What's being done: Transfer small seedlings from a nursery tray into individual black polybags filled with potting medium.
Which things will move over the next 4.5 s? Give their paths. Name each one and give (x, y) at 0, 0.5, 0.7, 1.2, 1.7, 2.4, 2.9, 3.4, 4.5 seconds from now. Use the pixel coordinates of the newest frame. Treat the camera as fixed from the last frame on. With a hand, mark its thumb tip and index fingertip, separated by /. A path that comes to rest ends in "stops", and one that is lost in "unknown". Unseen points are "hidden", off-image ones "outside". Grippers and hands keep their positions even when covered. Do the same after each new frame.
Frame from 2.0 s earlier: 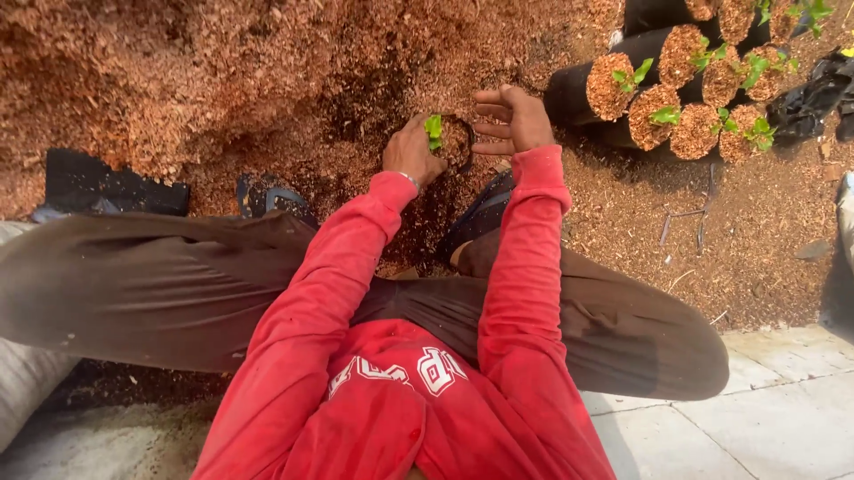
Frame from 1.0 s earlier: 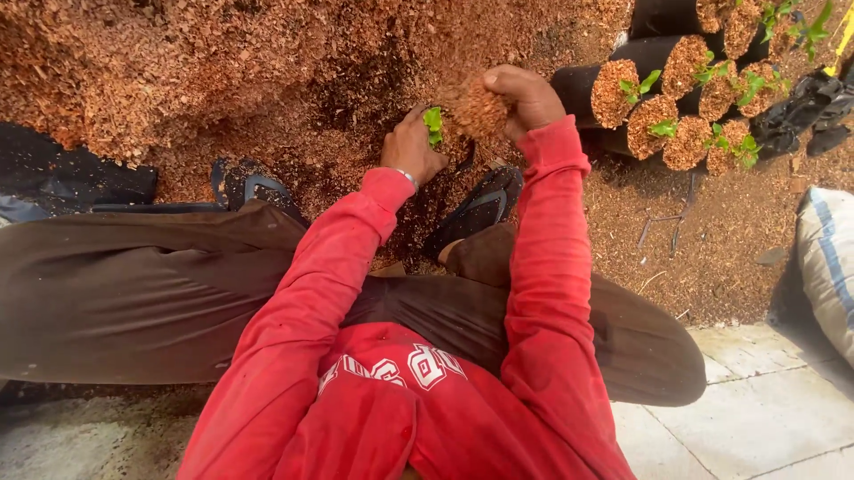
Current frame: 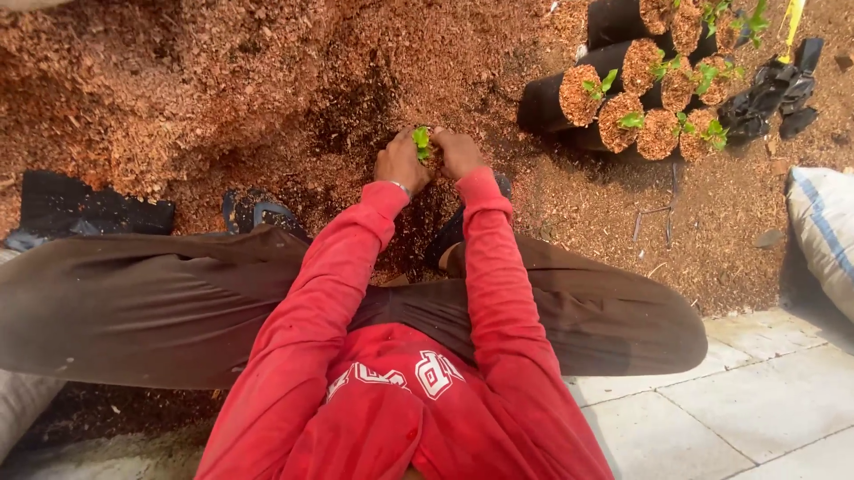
left hand: (425, 172)/(412, 136) (426, 176)/(411, 132) (429, 175)/(408, 129) (426, 174)/(412, 133) (428, 178)/(416, 137) (421, 165)/(413, 141) (415, 165)/(414, 131) (433, 187)/(386, 146) (424, 178)/(404, 148)
right hand: (448, 128)/(435, 138) (468, 141)/(460, 142) (454, 150)/(457, 140) (458, 149)/(463, 145) (452, 57)/(450, 68) (443, 144)/(435, 124) (459, 150)/(443, 138) (449, 147)/(437, 118) (448, 163)/(447, 139)

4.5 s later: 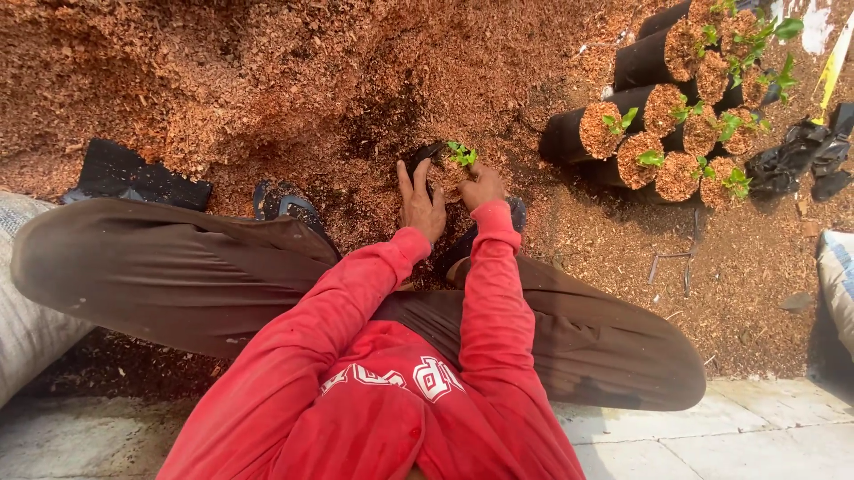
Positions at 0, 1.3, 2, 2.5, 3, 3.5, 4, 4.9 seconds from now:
black polybag with green seedling: (446, 171) (446, 167) (445, 167) (444, 170) (442, 165) (442, 166) (442, 174) (438, 187)
left hand: (440, 191)/(426, 161) (445, 186)/(435, 152) (435, 189)/(441, 155) (434, 195)/(437, 159) (440, 182)/(432, 151) (449, 181)/(433, 157) (436, 194)/(434, 156) (418, 205)/(427, 169)
right hand: (466, 182)/(467, 160) (447, 190)/(453, 159) (464, 174)/(454, 158) (482, 129)/(479, 138) (463, 115)/(474, 100) (456, 155)/(440, 148) (460, 173)/(451, 169) (452, 154)/(439, 172)

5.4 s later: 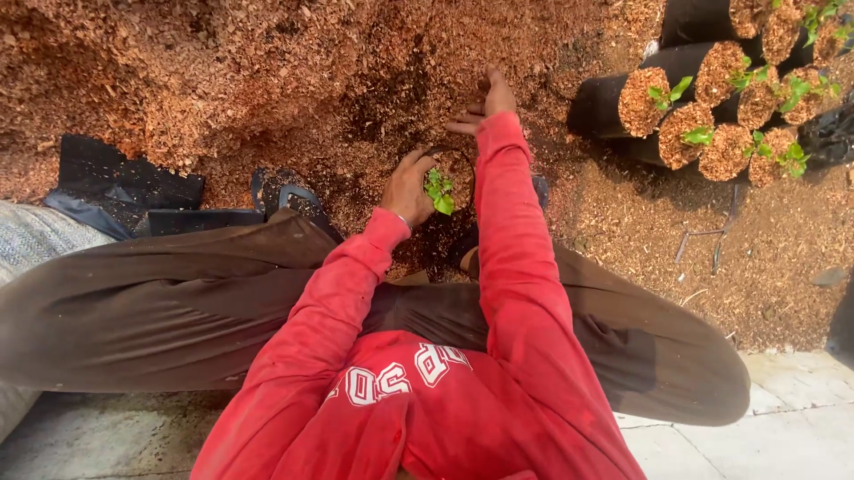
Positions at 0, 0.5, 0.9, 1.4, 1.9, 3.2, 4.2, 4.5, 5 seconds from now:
black polybag with green seedling: (447, 180) (447, 172) (450, 158) (450, 168) (452, 164) (439, 163) (430, 162) stops
left hand: (422, 195)/(431, 156) (427, 193)/(434, 150) (424, 189)/(436, 146) (424, 189)/(435, 149) (425, 197)/(432, 150) (444, 194)/(403, 157) (413, 167)/(402, 131) (436, 191)/(392, 146) (430, 185)/(409, 132)
right hand: (483, 64)/(480, 77) (474, 95)/(483, 75) (454, 149)/(450, 140) (468, 174)/(466, 161) (477, 135)/(468, 139) (474, 157)/(452, 130) (457, 167)/(433, 140) (458, 161)/(433, 131) (456, 170)/(433, 140)

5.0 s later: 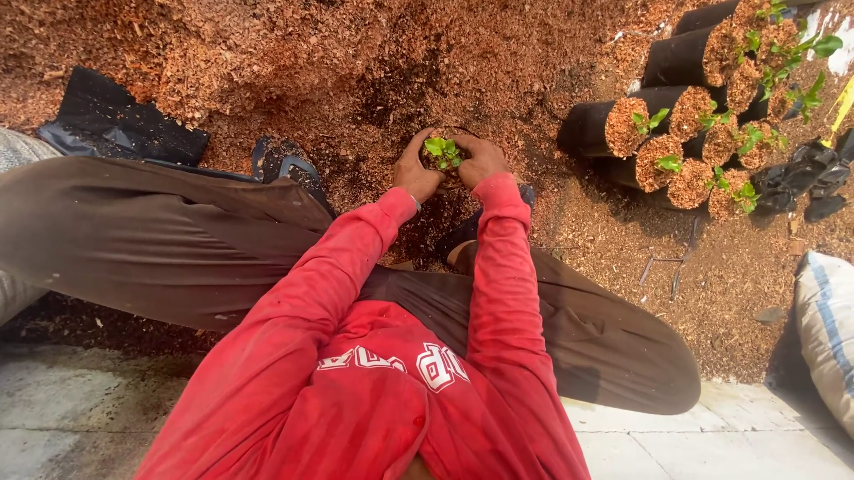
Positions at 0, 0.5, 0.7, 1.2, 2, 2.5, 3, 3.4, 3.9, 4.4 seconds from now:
black polybag with green seedling: (444, 153) (453, 167) (452, 169) (453, 165) (452, 160) (457, 162) (460, 156) (461, 168) (454, 159) (447, 150)
left hand: (442, 177)/(430, 126) (467, 199)/(450, 144) (464, 198)/(458, 148) (448, 192)/(458, 154) (444, 185)/(450, 152) (444, 186)/(455, 153) (446, 187)/(453, 150) (446, 188)/(454, 155) (441, 190)/(448, 151) (429, 172)/(418, 129)
right hand: (468, 166)/(451, 137) (480, 168)/(464, 148) (473, 176)/(460, 154) (476, 167)/(458, 151) (492, 60)/(517, 70) (493, 108)/(500, 85) (475, 159)/(466, 152) (486, 153)/(475, 160) (483, 141)/(472, 141) (481, 149)/(475, 143)

